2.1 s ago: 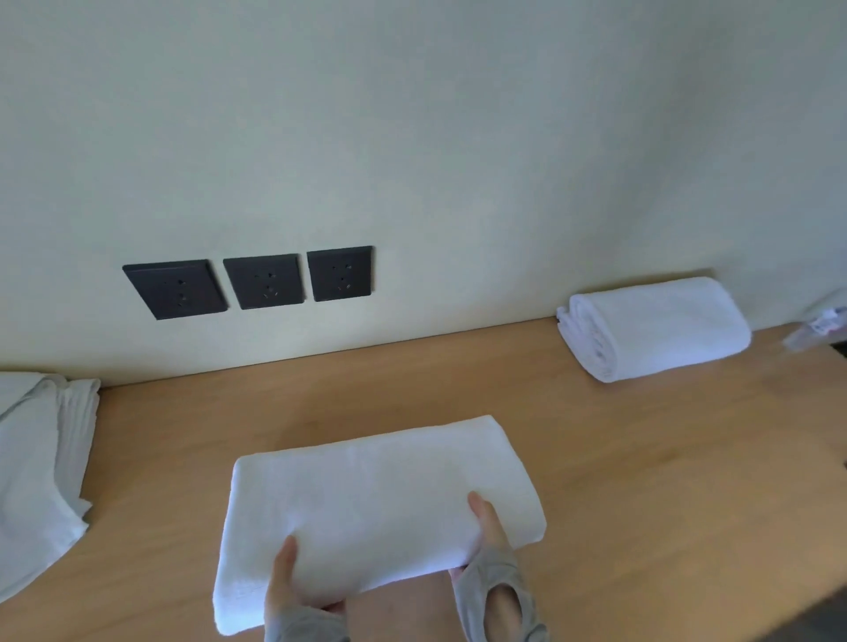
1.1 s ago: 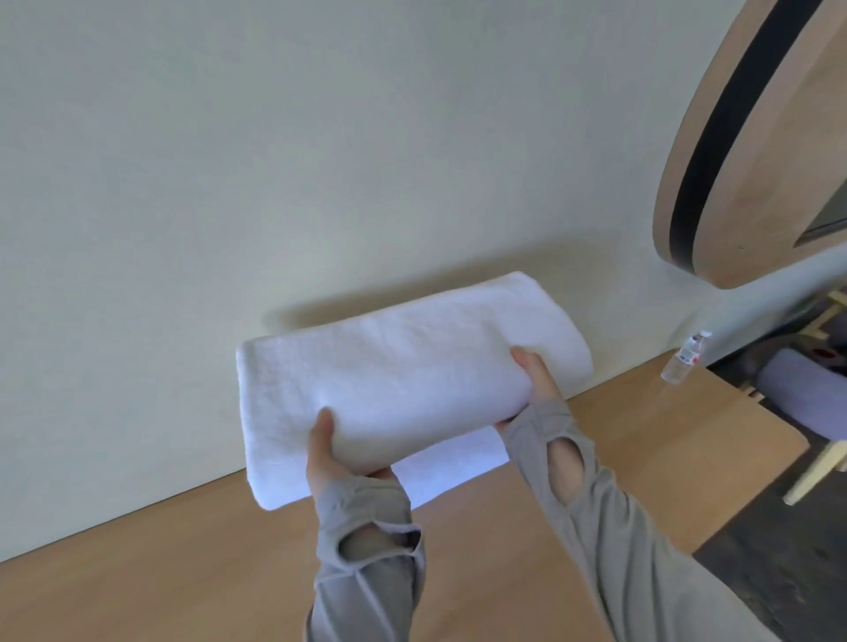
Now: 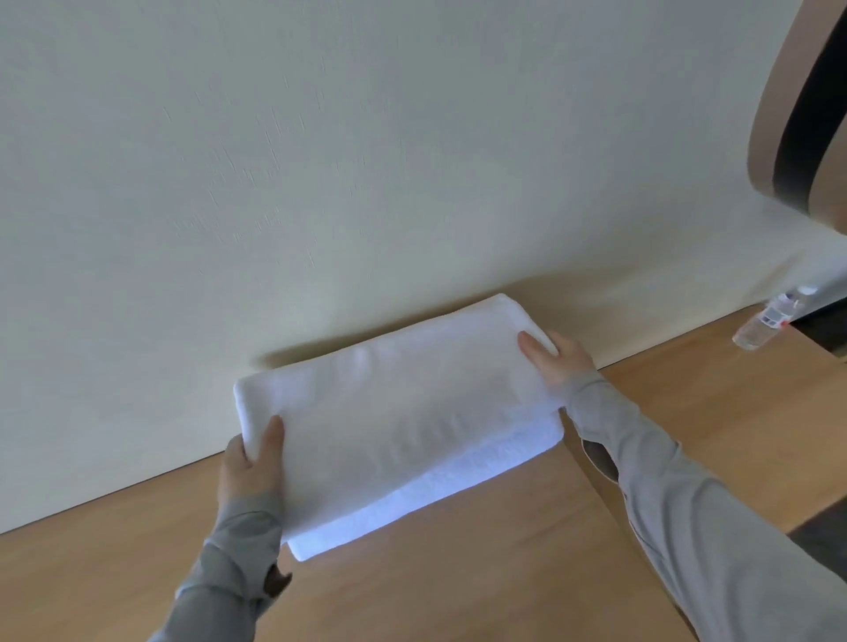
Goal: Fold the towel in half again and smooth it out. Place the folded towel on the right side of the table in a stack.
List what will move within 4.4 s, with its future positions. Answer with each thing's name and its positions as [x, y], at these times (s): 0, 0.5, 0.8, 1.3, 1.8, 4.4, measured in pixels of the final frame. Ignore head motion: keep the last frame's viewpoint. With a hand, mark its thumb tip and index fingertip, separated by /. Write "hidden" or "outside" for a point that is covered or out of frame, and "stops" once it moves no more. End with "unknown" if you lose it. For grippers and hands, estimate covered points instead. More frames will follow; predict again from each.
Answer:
left hand: [276, 417]/[270, 440] [272, 420]/[270, 440] [383, 410]/[356, 366] [337, 419]/[316, 372] [255, 397]/[227, 350] unknown
right hand: [516, 333]/[517, 341] [525, 355]/[524, 367] [406, 390]/[403, 362] [476, 363]/[476, 324] [396, 342]/[400, 289] unknown

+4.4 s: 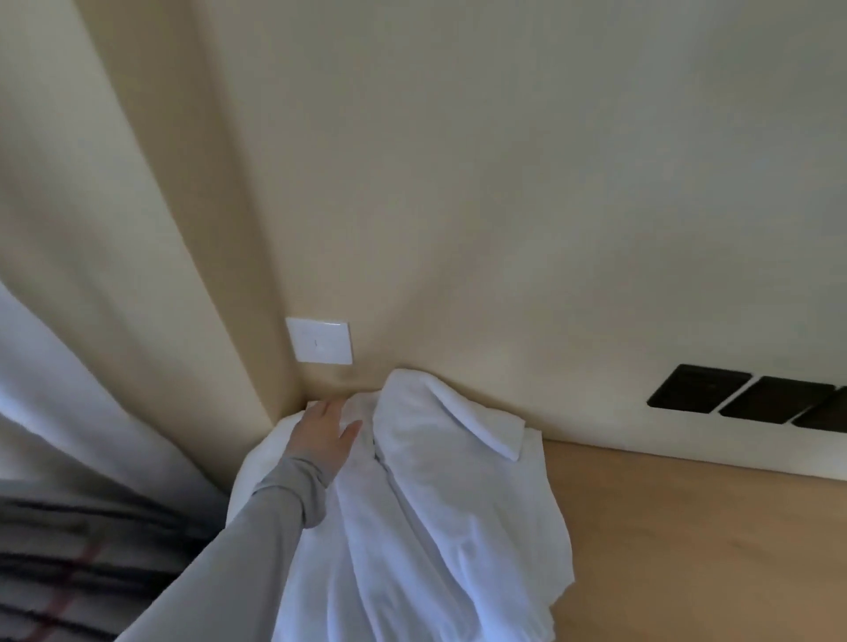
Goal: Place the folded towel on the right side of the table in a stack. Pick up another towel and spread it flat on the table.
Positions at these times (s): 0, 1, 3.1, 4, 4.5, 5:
white towel with embossed U Hotel logo: [410, 516] hidden outside outside outside outside

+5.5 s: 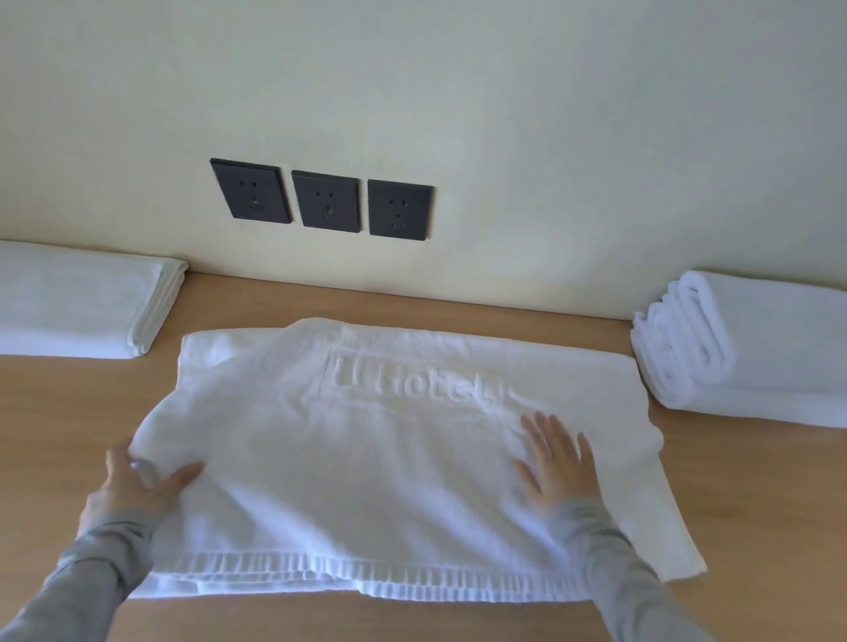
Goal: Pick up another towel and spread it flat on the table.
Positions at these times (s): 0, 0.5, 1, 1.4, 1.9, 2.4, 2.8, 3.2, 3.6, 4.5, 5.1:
white towel with embossed U Hotel logo: [404, 461] [421, 462] [331, 465] [308, 458] [292, 459] [286, 456] [284, 454] [323, 447] [268, 451] [275, 451] [220, 468]
left hand: [199, 463]/[134, 455] [161, 511]/[122, 483] [94, 545]/[85, 526] [97, 562]/[95, 535] [87, 571]/[77, 537] [80, 572]/[64, 545] [64, 552]/[80, 537] [113, 565]/[105, 558] [98, 543]/[81, 560] [80, 542]/[85, 543] [111, 559]/[76, 565]
right hand: [519, 451]/[530, 409] [388, 506]/[387, 467] [83, 612]/[100, 564] [105, 554]/[102, 564] [111, 528]/[114, 545] [88, 551]/[89, 559] [80, 551]/[91, 556] [117, 529]/[114, 532] [112, 484]/[103, 476] [81, 531]/[90, 530] [183, 363]/[149, 365]

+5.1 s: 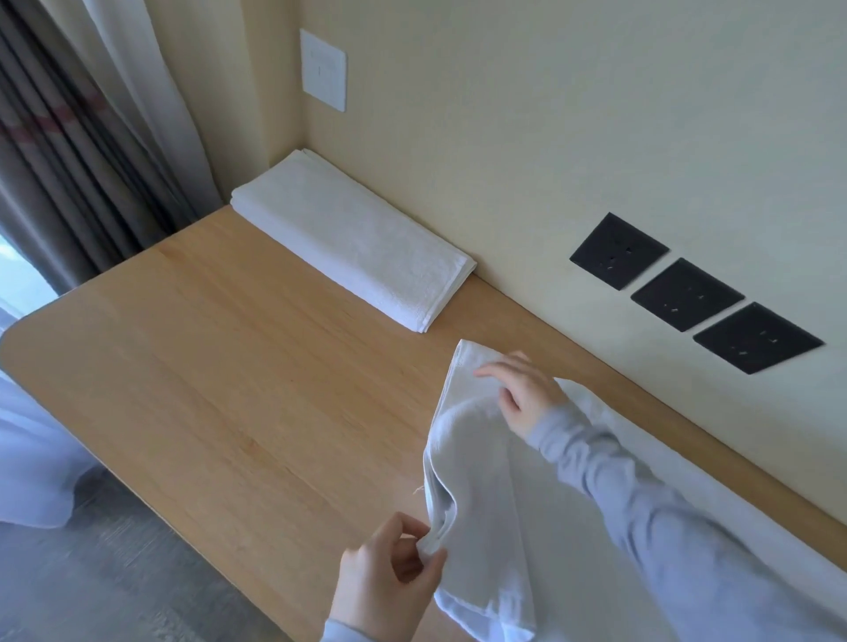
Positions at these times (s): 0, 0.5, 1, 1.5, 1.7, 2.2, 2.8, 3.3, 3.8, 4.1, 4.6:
white towel with embossed U Hotel logo: [589, 549] [542, 503] [557, 493] [557, 491] [553, 489] [565, 502] [581, 519] [710, 521] hidden hidden hidden
left hand: [442, 555]/[431, 552] [449, 566]/[443, 554] [427, 555]/[422, 572] [422, 550]/[416, 566] [417, 556]/[407, 576] unknown
right hand: [514, 390]/[479, 372] [491, 363]/[459, 366] [499, 364]/[462, 364] [501, 356]/[468, 354] [498, 332]/[485, 330] unknown

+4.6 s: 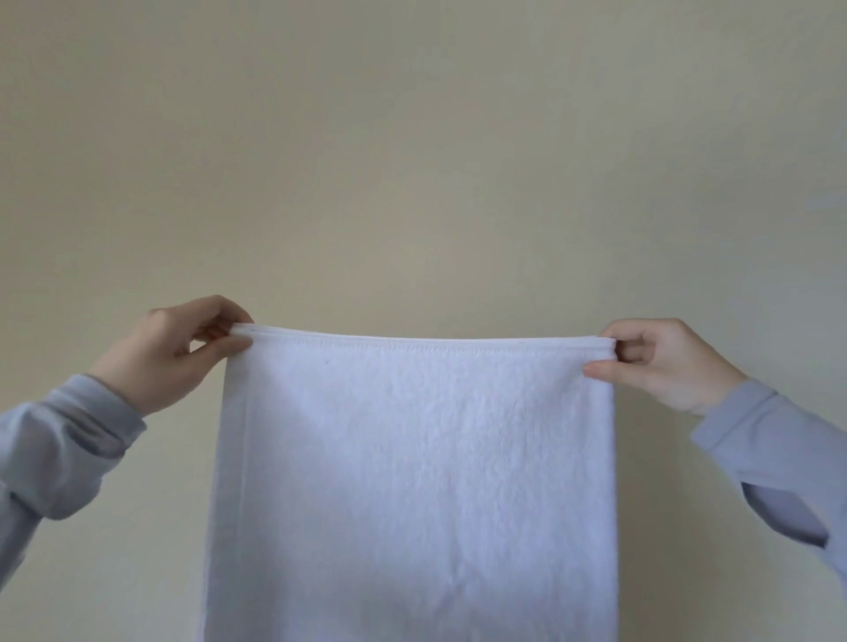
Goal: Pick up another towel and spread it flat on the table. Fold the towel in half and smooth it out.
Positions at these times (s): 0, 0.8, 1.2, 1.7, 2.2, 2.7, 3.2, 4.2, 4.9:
white towel with embossed U Hotel logo: [417, 510] [446, 532] [420, 552] [451, 562] [602, 556] outside outside outside outside
left hand: [241, 339]/[257, 332] [246, 364]/[252, 364] [261, 337]/[273, 337] [277, 371]/[284, 364] [469, 361]/[461, 356] outside outside outside outside
right hand: [584, 373]/[593, 369] [589, 344]/[597, 337] [583, 341]/[597, 332] [602, 367]/[614, 361] [799, 335]/[825, 327] [560, 401]/[557, 397] outside outside outside

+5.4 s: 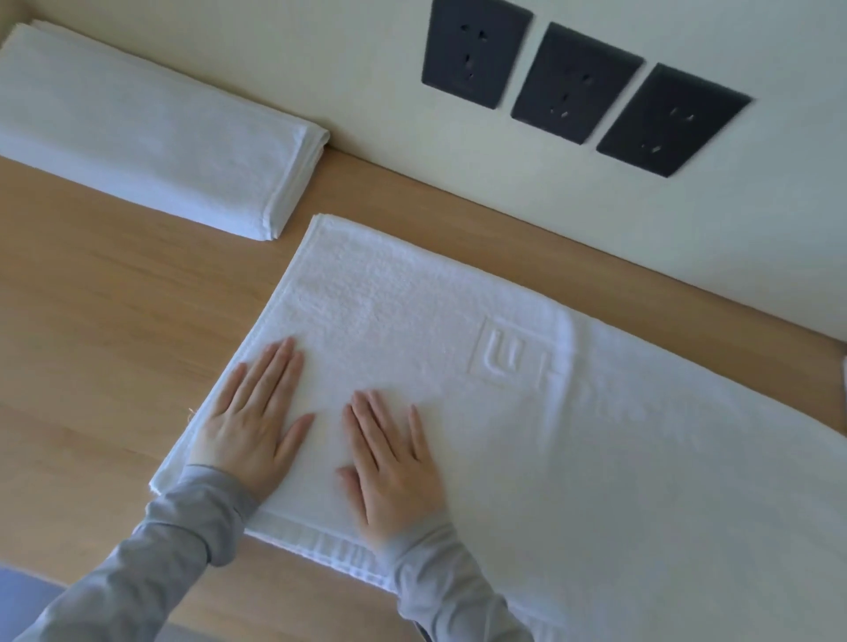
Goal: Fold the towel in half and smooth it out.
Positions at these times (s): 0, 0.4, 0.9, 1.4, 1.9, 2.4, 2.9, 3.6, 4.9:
white towel with embossed U Hotel logo: [516, 457] [516, 457] [516, 457] [516, 457] [516, 457] [516, 457] [516, 457] [545, 475] [564, 476]
left hand: [311, 403]/[292, 353] [326, 410]/[294, 354] [507, 443]/[476, 384] [515, 443]/[481, 382] [513, 447]/[484, 381] [716, 506]/[665, 438] [690, 498]/[643, 436] [685, 500]/[643, 441] [678, 502]/[648, 437]
right hand: [344, 461]/[354, 407] [675, 463]/[707, 436] [600, 389]/[600, 349] [575, 478]/[587, 429] outside [674, 519]/[668, 469] outside outside/[836, 428] [762, 632]/[774, 580]

